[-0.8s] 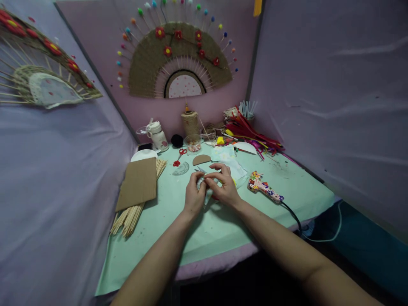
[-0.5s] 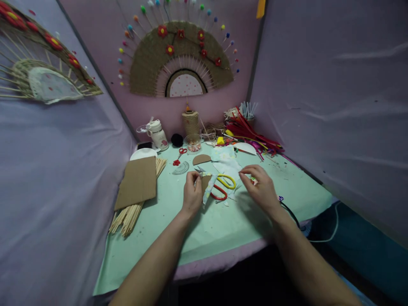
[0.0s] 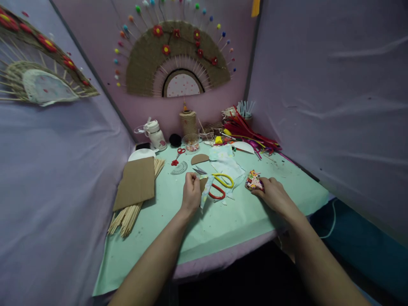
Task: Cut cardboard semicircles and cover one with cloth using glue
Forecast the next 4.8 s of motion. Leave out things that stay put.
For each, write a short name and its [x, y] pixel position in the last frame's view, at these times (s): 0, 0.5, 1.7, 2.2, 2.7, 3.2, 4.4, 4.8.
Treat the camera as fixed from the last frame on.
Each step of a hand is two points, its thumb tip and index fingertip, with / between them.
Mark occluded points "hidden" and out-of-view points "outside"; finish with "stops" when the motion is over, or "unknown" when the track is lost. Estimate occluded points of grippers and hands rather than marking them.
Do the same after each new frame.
floral patterned glue gun: [256, 182] [254, 177] [219, 189] [219, 189] [220, 190] [220, 191] [221, 190] [220, 193]
right hand: [253, 189]/[258, 181] [253, 181]/[247, 183] [220, 195]/[222, 208] [220, 195]/[221, 208] [220, 196]/[224, 213] [219, 198]/[224, 216] [220, 196]/[226, 217] [218, 201]/[228, 219]

